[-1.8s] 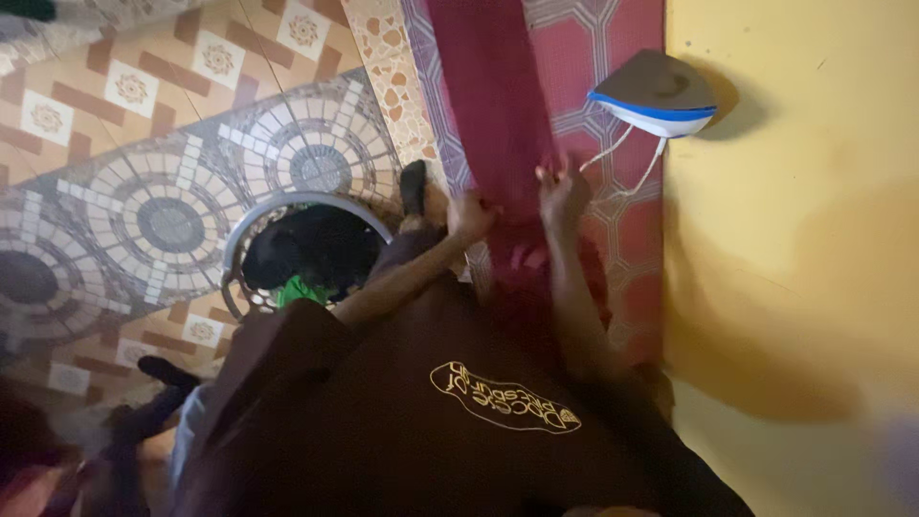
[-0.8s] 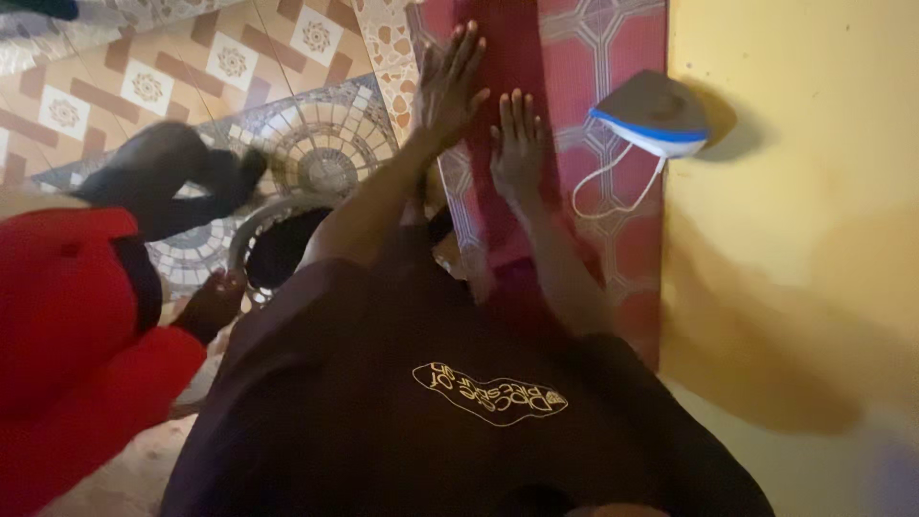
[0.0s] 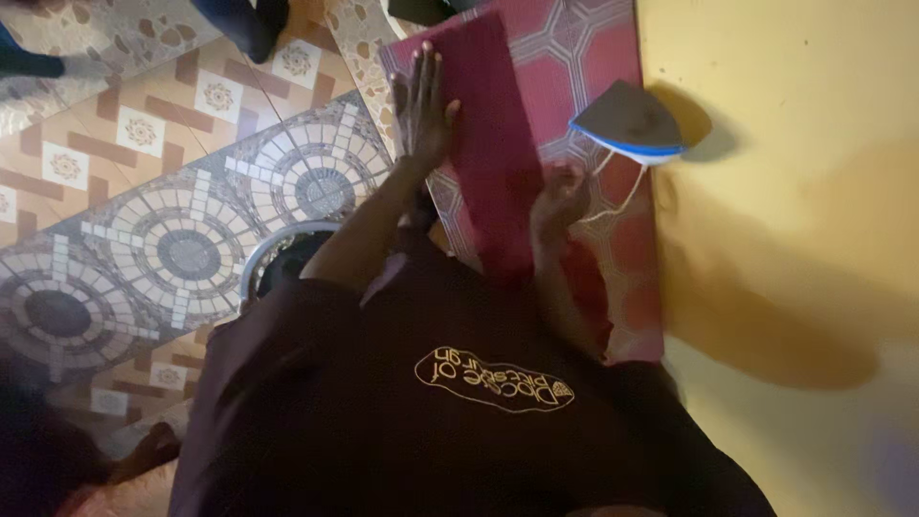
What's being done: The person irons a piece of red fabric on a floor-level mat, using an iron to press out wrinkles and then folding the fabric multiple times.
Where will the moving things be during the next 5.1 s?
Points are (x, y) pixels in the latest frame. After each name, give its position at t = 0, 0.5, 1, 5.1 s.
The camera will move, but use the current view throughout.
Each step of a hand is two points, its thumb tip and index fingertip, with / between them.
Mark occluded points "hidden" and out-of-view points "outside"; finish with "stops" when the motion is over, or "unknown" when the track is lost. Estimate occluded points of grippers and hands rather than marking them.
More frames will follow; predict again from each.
blue and white clothes iron: (629, 125) (633, 98) (530, 138) (480, 133)
left hand: (459, 95)/(434, 49) (471, 178)/(457, 136) (478, 190)/(464, 151) unknown
right hand: (551, 161)/(561, 159) (617, 120)/(679, 117) (531, 123)/(553, 101) (469, 120)/(480, 85)

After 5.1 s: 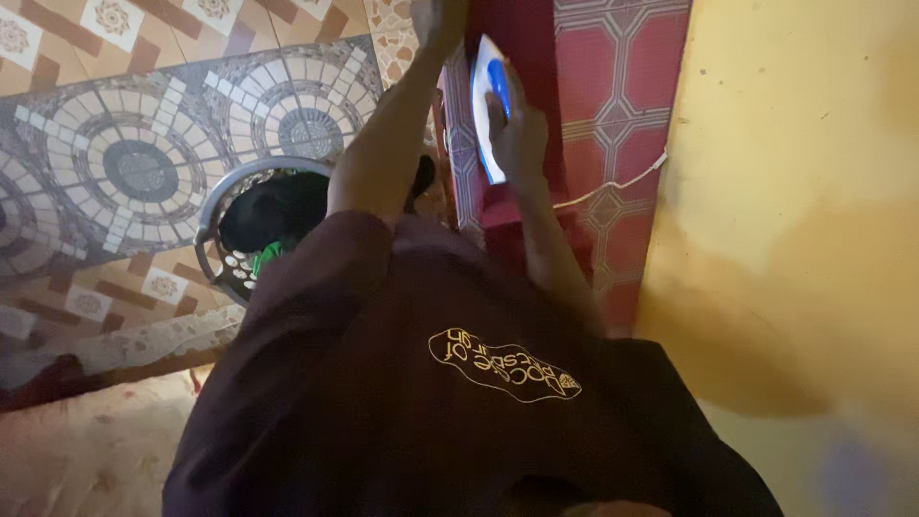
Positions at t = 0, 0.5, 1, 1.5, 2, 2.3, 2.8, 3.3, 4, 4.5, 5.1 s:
blue and white clothes iron: (495, 112) (491, 110) (501, 145) (517, 124) (523, 113) (526, 142) (522, 134) (516, 114) (524, 146) (541, 111) (554, 115)
right hand: (488, 96)/(507, 62) (487, 93)/(506, 59) (500, 130)/(518, 101) (515, 101)/(535, 72) (521, 82)/(544, 49) (522, 118)/(540, 89) (517, 112)/(537, 79) (511, 93)/(530, 59) (518, 124)/(537, 93) (538, 87)/(562, 55) (552, 93)/(575, 64)

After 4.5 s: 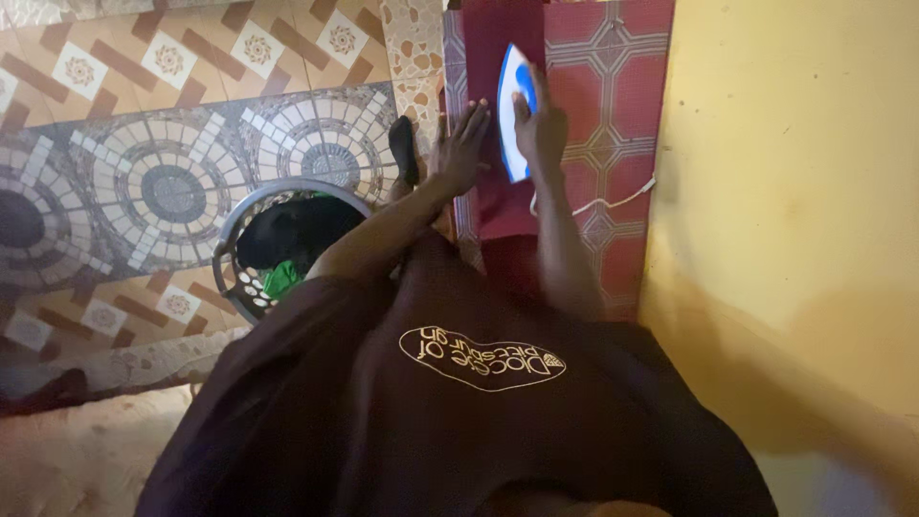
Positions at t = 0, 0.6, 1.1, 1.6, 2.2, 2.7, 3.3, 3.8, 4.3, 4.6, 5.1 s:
blue and white clothes iron: (518, 115) (530, 118) (528, 128) (518, 136) (513, 143) (507, 148) (504, 146) (501, 157) (503, 168) (525, 125) (526, 128)
left hand: (493, 170)/(490, 109) (489, 168)/(485, 106) (504, 89)/(504, 41) (500, 66)/(497, 18) (497, 51)/(493, 13) (487, 76)/(484, 32) (481, 76)/(487, 32) (482, 74)/(489, 29) (481, 68)/(488, 25) (499, 99)/(508, 54) (502, 105)/(500, 61)
right hand: (515, 92)/(535, 64) (527, 97)/(547, 72) (527, 110)/(547, 84) (515, 121)/(531, 94) (507, 130)/(524, 104) (500, 134)/(515, 108) (498, 131)/(513, 107) (497, 142)/(511, 115) (499, 154)/(513, 130) (522, 106)/(539, 83) (525, 107)/(545, 85)

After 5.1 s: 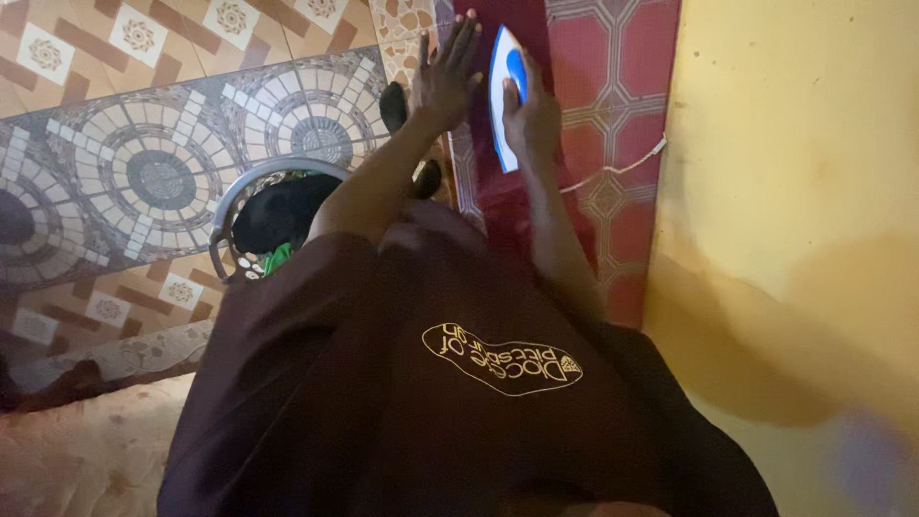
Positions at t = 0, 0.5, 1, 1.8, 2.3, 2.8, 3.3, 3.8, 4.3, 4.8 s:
blue and white clothes iron: (510, 101) (522, 79) (531, 85) (513, 104) (502, 103) (499, 101) (493, 114) (497, 124) (498, 144) (502, 160)
left hand: (482, 74)/(477, 23) (486, 82)/(473, 19) (486, 76)/(472, 11) (486, 65)/(469, 1) (482, 40)/outside (478, 25)/outside (481, 26)/outside (468, 133)/(473, 82) (474, 124)/(475, 68) (475, 101)/(475, 60)
right hand: (507, 77)/(528, 49) (526, 51)/(547, 24) (535, 57)/(556, 37) (507, 83)/(525, 54) (498, 81)/(517, 54) (493, 79)/(514, 51) (491, 100)/(508, 71) (490, 102)/(508, 72) (491, 122)/(507, 94) (495, 136)/(510, 109)

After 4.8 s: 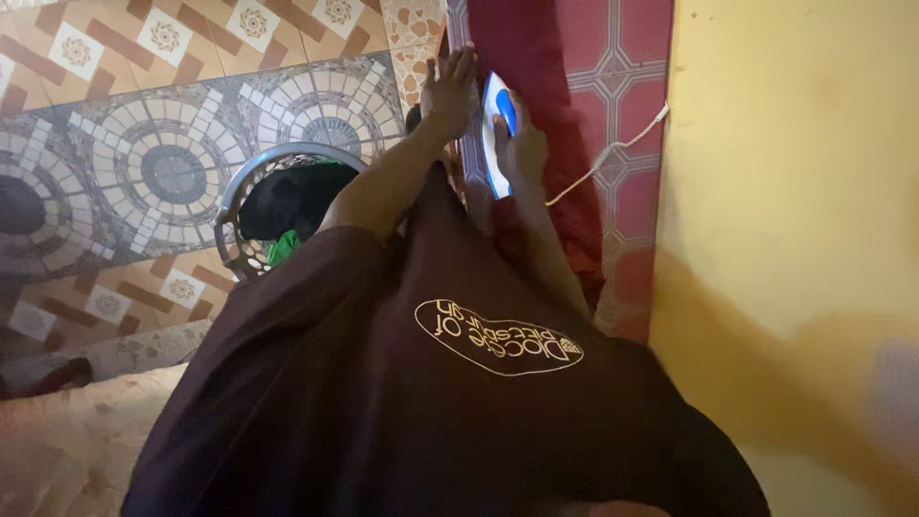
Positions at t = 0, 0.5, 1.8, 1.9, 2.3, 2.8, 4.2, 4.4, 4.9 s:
blue and white clothes iron: (500, 135) (497, 115) (513, 63) (512, 67) (511, 48) (517, 31) (519, 85) (518, 74) (507, 83)
left hand: (474, 82)/(475, 41) (461, 115)/(467, 91) (493, 69)/(488, 22) (486, 72)/(485, 22) (492, 28)/outside (495, 48)/outside (494, 60)/(492, 4) (495, 63)/(494, 6) (480, 56)/(492, 4)
right hand: (493, 110)/(508, 84) (489, 97)/(506, 72) (512, 39)/(529, 16) (511, 37)/(528, 11) (513, 19)/outside (517, 1)/outside (519, 64)/(536, 39) (519, 50)/(537, 28) (501, 63)/(517, 37)

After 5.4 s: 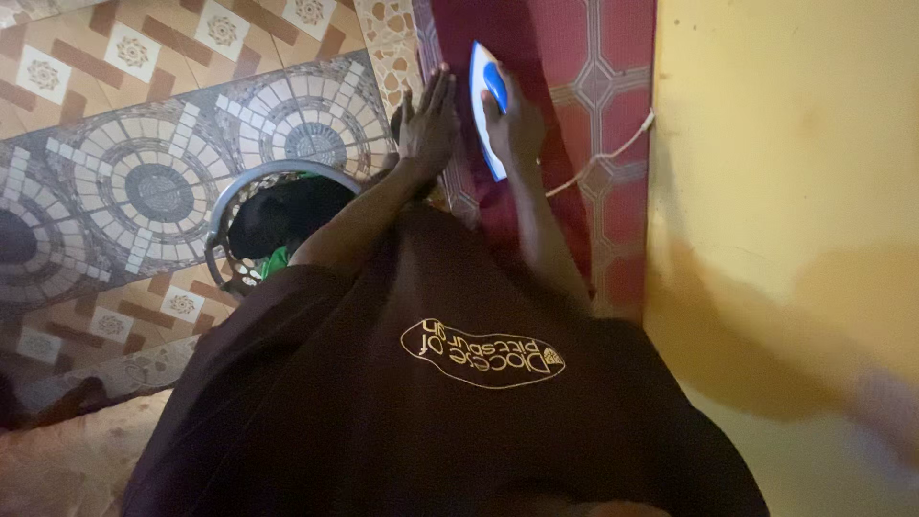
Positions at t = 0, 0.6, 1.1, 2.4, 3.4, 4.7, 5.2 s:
blue and white clothes iron: (490, 111) (481, 99) (478, 100) (528, 94) (529, 61) (531, 35) (535, 44)
left hand: (456, 117)/(451, 74) (453, 124)/(450, 76) (457, 105)/(451, 74) (498, 111)/(499, 53) (500, 31)/outside (496, 34)/outside (505, 31)/outside
right hand: (483, 92)/(500, 64) (473, 83)/(488, 54) (469, 77)/(483, 48) (526, 70)/(545, 46) (524, 34)/(542, 7) (529, 6)/outside (533, 19)/outside

